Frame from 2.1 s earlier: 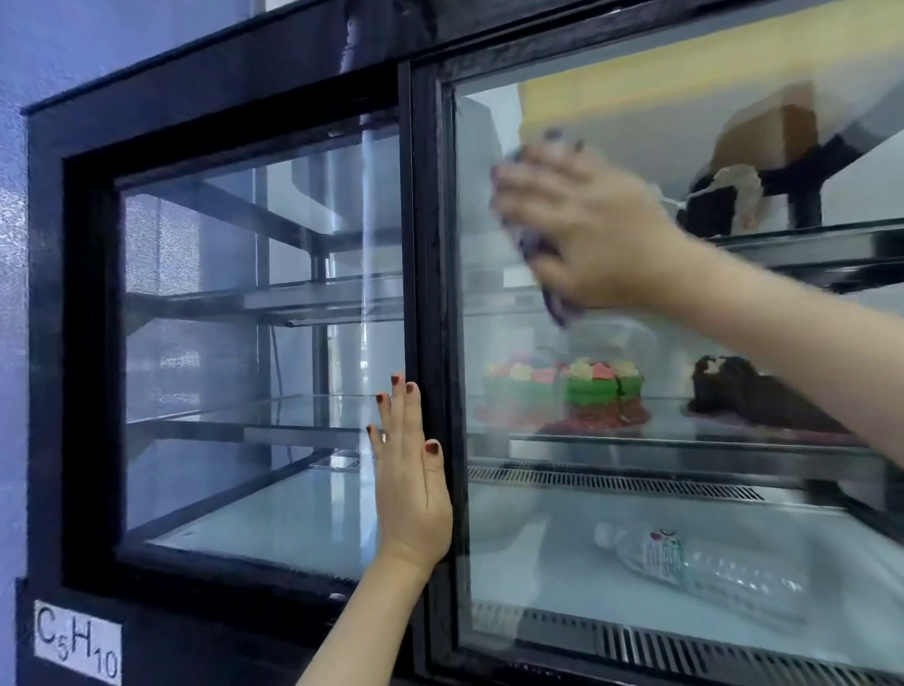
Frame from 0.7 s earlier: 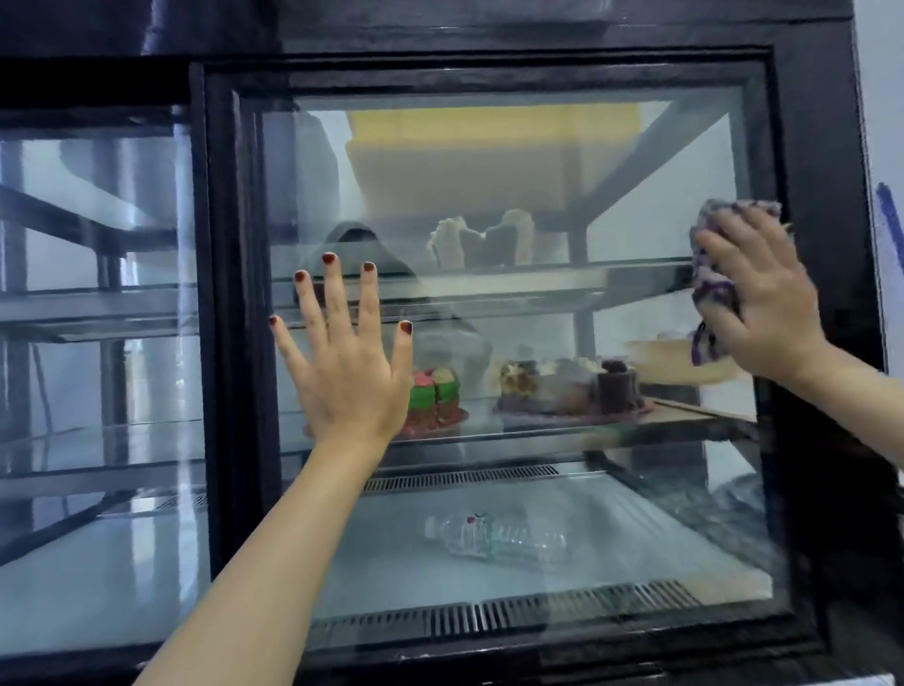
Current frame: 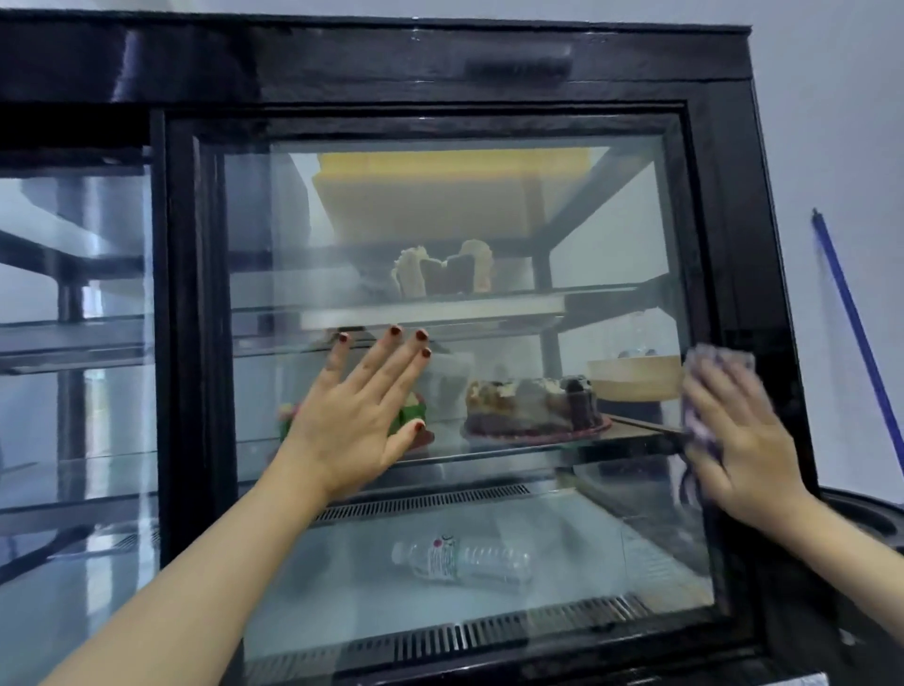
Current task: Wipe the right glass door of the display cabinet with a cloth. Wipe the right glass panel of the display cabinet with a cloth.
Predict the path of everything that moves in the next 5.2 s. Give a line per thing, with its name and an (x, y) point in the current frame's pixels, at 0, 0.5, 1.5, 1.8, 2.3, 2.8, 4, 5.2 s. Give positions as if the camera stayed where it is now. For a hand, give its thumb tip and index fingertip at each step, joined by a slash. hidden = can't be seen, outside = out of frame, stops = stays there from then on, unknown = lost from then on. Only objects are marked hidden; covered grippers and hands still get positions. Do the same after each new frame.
purple and white checked cloth: (709, 403) (642, 505) (716, 470) (689, 259) (697, 360) (600, 76) (642, 102) (366, 84)
left hand: (420, 409)/(415, 347) (419, 399)/(415, 345) (442, 304)/(414, 247) (445, 300)/(418, 242) (451, 280)/(422, 225) (443, 104)/(411, 59) (428, 85)/(404, 53) (202, 12)/(205, 65)
right hand: (681, 420)/(674, 373) (629, 544)/(604, 482) (688, 473)/(689, 415) (685, 255)/(707, 210) (681, 364)/(695, 313) (596, 64)/(612, 23) (632, 92)/(662, 78) (327, 112)/(337, 69)

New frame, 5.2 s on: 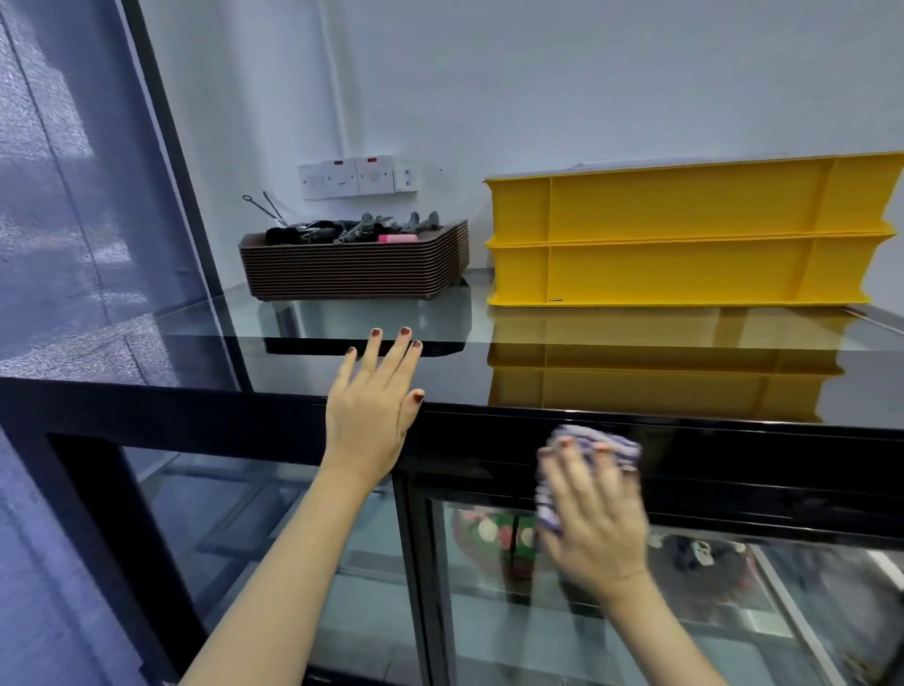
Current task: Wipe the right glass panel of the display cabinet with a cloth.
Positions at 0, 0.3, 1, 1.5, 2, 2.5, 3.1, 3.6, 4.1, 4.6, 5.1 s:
purple and white checked cloth: (582, 460) (542, 459) (584, 465) outside outside (863, 419) (897, 395) outside outside (900, 423) outside
left hand: (422, 371)/(413, 351) (417, 369)/(418, 353) (509, 383)/(508, 361) (752, 392)/(733, 343) (815, 371)/(778, 346) (734, 351)/(696, 335) (737, 358)/(695, 335) (754, 359)/(702, 336) (876, 359)/(806, 336) outside outside
right hand: (541, 498)/(552, 436) (497, 479)/(529, 424) (543, 510)/(555, 444) outside outside (850, 374)/(825, 374) (877, 366)/(845, 341) outside/(879, 335) outside/(895, 343) (891, 380)/(883, 360) outside

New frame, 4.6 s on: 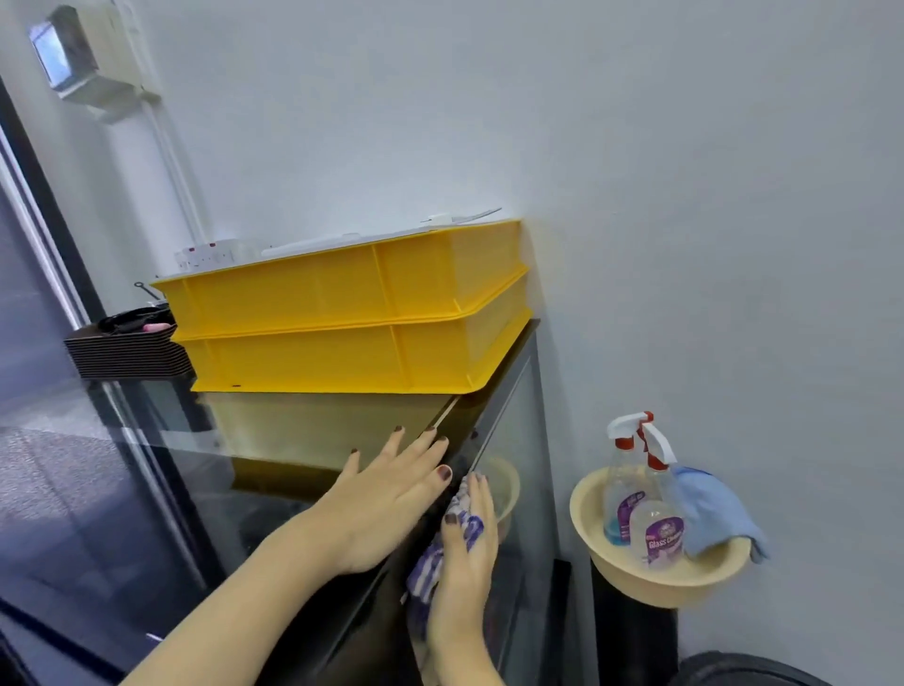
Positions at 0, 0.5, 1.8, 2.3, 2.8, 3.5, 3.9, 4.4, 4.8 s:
purple and white checked cloth: (446, 545) (457, 486) (424, 588) (426, 584) (453, 531) (465, 487) (454, 529) (475, 511) (513, 423)
left hand: (442, 466)/(448, 428) (433, 459)/(452, 428) (432, 455)/(451, 429) (433, 454)/(452, 428) (429, 453)/(448, 429) (436, 453)/(446, 424) (453, 465)/(460, 406) (510, 434)/(501, 376) (528, 380)/(519, 343)
right hand: (454, 489)/(474, 460) (466, 450)/(495, 419) (424, 554)/(455, 505) (424, 555)/(454, 509) (457, 505)/(476, 480) (477, 460)/(491, 434) (489, 458)/(493, 424) (481, 483)/(502, 459) (521, 402)/(529, 387)

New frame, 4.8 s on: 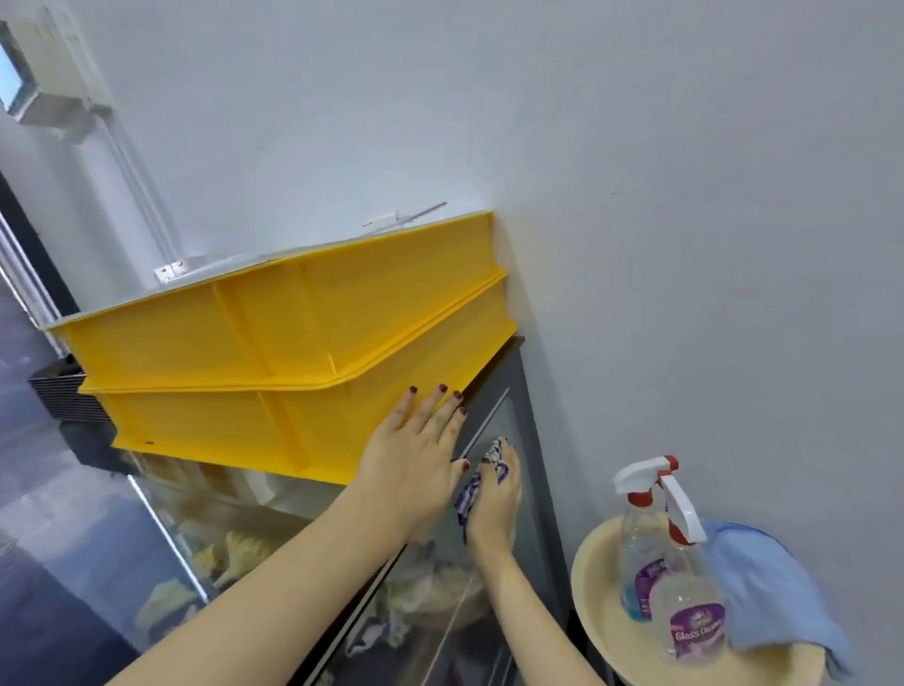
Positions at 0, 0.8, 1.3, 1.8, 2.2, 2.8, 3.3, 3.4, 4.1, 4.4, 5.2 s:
purple and white checked cloth: (479, 485) (478, 523) (493, 450) (500, 395) (524, 540) (497, 605) (431, 667) (433, 658) outside outside outside
left hand: (473, 448)/(467, 391) (481, 450)/(480, 389) (467, 459)/(450, 436) (478, 445)/(474, 408) (486, 454)/(489, 399) (477, 443)/(476, 390) (469, 464)/(463, 411) (451, 503)/(448, 439) (382, 577)/(389, 493) (369, 603)/(382, 514) (282, 627)/(340, 560)
right hand: (488, 458)/(503, 433) (471, 500)/(485, 460) (489, 427)/(505, 397) (500, 381)/(513, 358) (527, 524)/(534, 512) (492, 588)/(511, 550) (435, 636)/(461, 587) (442, 633)/(470, 587) outside outside outside

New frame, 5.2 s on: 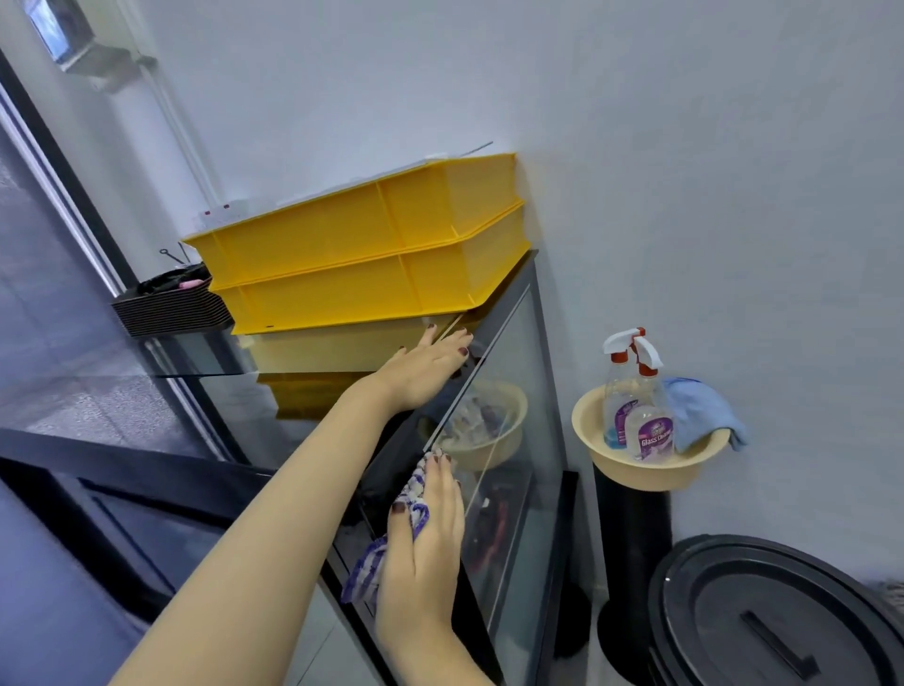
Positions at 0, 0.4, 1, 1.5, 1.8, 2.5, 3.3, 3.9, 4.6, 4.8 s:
purple and white checked cloth: (395, 530) (377, 535) (428, 463) (459, 514) (443, 558) (450, 640) (503, 483) (520, 432) (537, 377) (521, 353)
left hand: (459, 346)/(472, 331) (460, 341)/(473, 330) (461, 339)/(475, 330) (462, 341)/(475, 330) (478, 390)/(465, 346) (454, 427)/(455, 368) (506, 350)/(508, 316) (525, 322)/(525, 285) (525, 312)/(524, 276) (525, 314)/(524, 278)
right hand: (395, 501)/(427, 446) (378, 501)/(418, 446) (435, 436)/(456, 398) (462, 498)/(482, 467) (446, 525)/(466, 489) (455, 594)/(477, 565) (506, 469)/(515, 453) (522, 420)/(530, 405) (542, 363)/(540, 360) (517, 336)/(527, 322)

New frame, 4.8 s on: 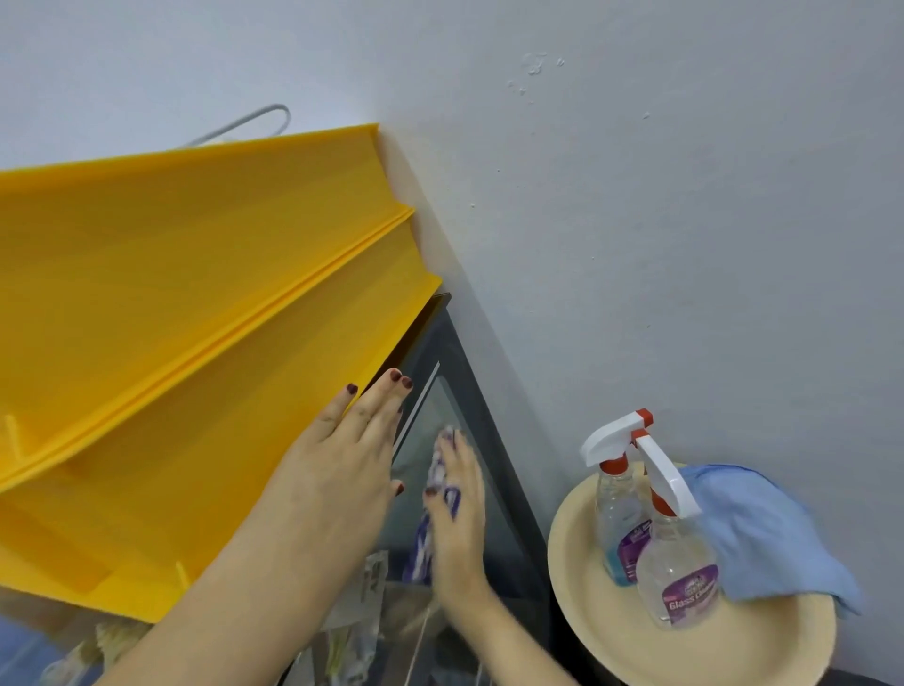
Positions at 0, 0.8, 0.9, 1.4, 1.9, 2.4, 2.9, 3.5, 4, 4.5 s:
purple and white checked cloth: (432, 509) (482, 471) (469, 429) (454, 387) (461, 407) (481, 461) outside outside outside outside
left hand: (412, 470)/(404, 388) (411, 465)/(399, 387) (412, 467)/(400, 387) (411, 463)/(402, 383) (413, 461)/(402, 382) (408, 454)/(394, 379) outside/(281, 619) unknown
right hand: (419, 481)/(441, 434) (494, 438)/(493, 418) (478, 396)/(483, 378) (454, 357)/(465, 336) (464, 382)/(475, 356) (489, 436)/(493, 419) (416, 684)/(430, 628) outside outside outside

